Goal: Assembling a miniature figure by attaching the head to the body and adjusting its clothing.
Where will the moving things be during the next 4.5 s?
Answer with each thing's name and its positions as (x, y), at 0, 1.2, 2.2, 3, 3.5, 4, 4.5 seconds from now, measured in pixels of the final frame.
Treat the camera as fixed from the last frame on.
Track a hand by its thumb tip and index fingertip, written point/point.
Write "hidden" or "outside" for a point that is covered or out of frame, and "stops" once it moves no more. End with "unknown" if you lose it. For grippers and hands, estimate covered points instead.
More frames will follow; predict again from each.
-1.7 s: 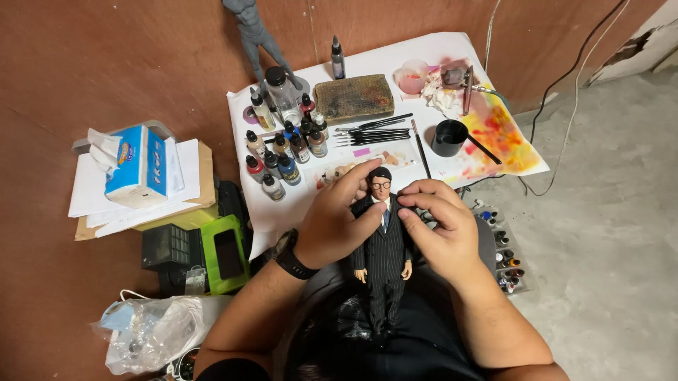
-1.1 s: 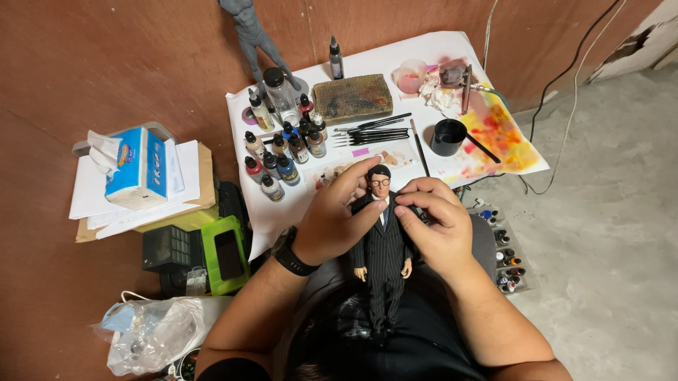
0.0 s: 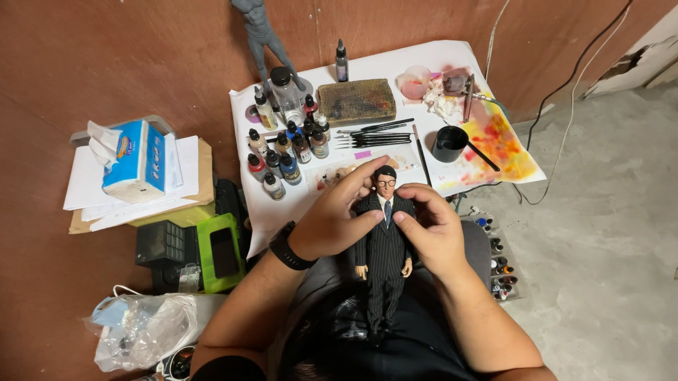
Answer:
miniature male figure in pinstripe suit and glasses: (385, 251) (386, 251) (387, 249) (387, 250) (375, 209) (353, 137) (350, 136)
left hand: (381, 213)/(387, 153) (381, 199)/(392, 160) (384, 219)/(378, 163) (403, 241)/(376, 184) (391, 202)/(361, 151) (366, 121)/(334, 73) (359, 119)/(332, 74)
right hand: (396, 214)/(402, 194) (394, 215)/(404, 193) (395, 215)/(406, 192) (394, 216)/(403, 192) (423, 203)/(418, 166) (367, 179)/(366, 162) (376, 151)/(377, 139)

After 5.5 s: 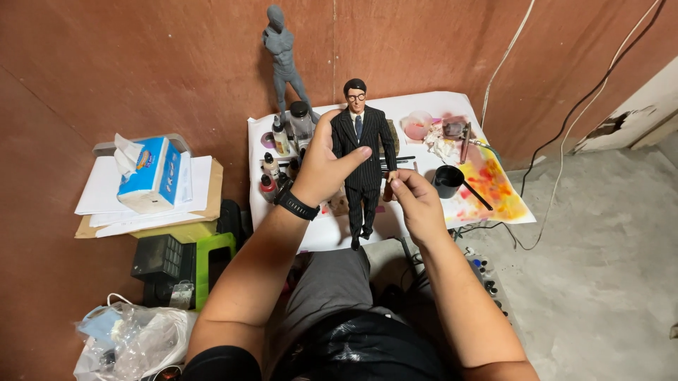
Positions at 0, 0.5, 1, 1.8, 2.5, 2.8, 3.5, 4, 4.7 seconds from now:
miniature male figure in pinstripe suit and glasses: (362, 165) (362, 168) (361, 162) (362, 167) (385, 186) (407, 198) (447, 222) (458, 225) (453, 223)
left hand: (374, 149)/(350, 109) (373, 154)/(351, 113) (374, 147)/(347, 106) (374, 154)/(352, 112) (397, 174)/(375, 128) (425, 190)/(403, 142) (419, 203)/(420, 178) (443, 243)/(434, 235) (436, 228)/(426, 244)
right hand: (395, 181)/(387, 176) (394, 179)/(386, 186) (364, 227)/(360, 224) (369, 244)/(359, 232) (404, 205)/(406, 174) (396, 211)/(414, 182) (438, 226)/(449, 200) (453, 237)/(453, 200) (441, 232)/(452, 200)

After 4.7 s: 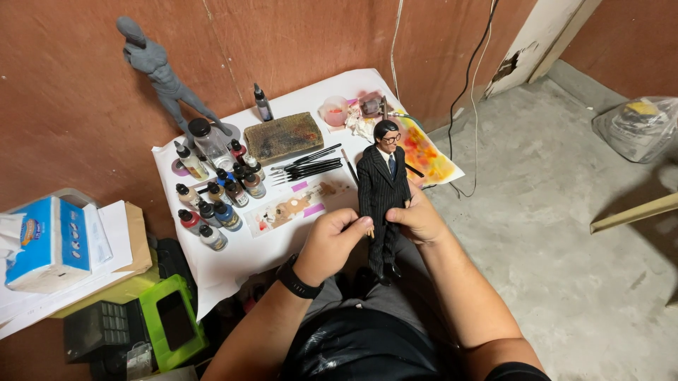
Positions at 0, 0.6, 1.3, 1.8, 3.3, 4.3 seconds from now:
miniature male figure in pinstripe suit and glasses: (386, 204) (382, 203) (377, 203) (377, 193) (366, 195) (335, 224)
left hand: (369, 216)/(364, 235) (362, 236)/(355, 230) (350, 218)/(345, 224) (354, 240)/(341, 223) (349, 254)/(335, 233) (335, 206)/(309, 171)
right hand: (378, 215)/(381, 180) (379, 212)/(381, 178) (369, 210)/(381, 175) (372, 205)/(376, 170) (363, 208)/(363, 170) (340, 234)/(329, 198)

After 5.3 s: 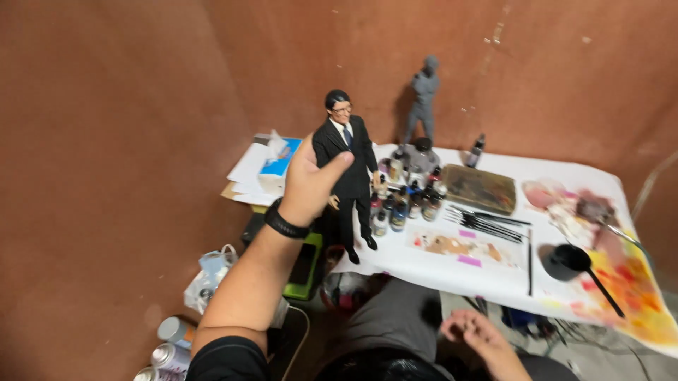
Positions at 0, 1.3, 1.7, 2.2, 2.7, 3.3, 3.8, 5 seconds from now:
miniature male figure in pinstripe suit and glasses: (352, 177) (231, 177) (330, 239) (365, 256) (369, 256) stops
left hand: (348, 155)/(341, 135) (222, 160)/(213, 143) (333, 222)/(332, 192) (376, 237)/(378, 215) (378, 239)/(382, 211) (379, 239)/(383, 211) stops
right hand: (466, 329)/(452, 318) (438, 334)/(428, 325) (399, 228)/(407, 195) (380, 215)/(389, 178) (381, 214)/(390, 180) stops

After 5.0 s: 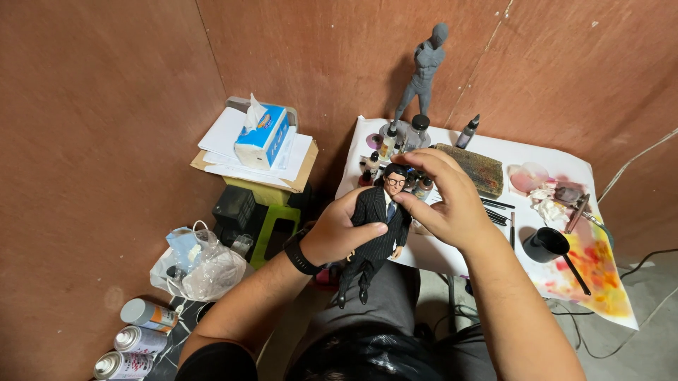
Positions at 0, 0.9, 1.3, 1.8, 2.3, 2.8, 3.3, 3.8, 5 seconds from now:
miniature male figure in pinstripe suit and glasses: (374, 237) (376, 236) (376, 235) (377, 235) (376, 232) (377, 230) (378, 229) (361, 212) (225, 79)
left hand: (382, 224)/(383, 189) (381, 223)/(385, 190) (382, 221)/(385, 189) (384, 222)/(387, 188) (386, 218)/(387, 186) (389, 213)/(387, 183) (389, 213)/(386, 183) (363, 192)/(357, 163) (217, 58)/(203, 39)
right hand: (391, 194)/(405, 156) (396, 194)/(405, 158) (391, 195)/(404, 159) (391, 194)/(407, 156) (399, 188)/(418, 150) (392, 198)/(410, 179) (395, 191)/(412, 174) (404, 208)/(417, 193) (421, 317)/(423, 318)

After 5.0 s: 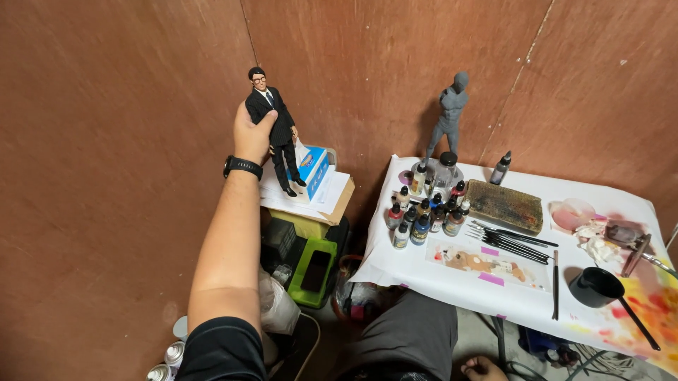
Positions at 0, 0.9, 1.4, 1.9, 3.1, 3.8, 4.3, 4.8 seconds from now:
miniature male figure in pinstripe suit and glasses: (278, 128) (279, 132) (277, 133) (277, 135) (247, 138) (285, 105) (336, 107) (355, 116)
left hand: (273, 112)/(263, 98) (273, 115)/(263, 101) (272, 117)/(262, 102) (271, 118)/(261, 105) (250, 116)/(228, 106) (283, 85)/(267, 69) (334, 88)/(325, 72) (354, 98)/(350, 80)

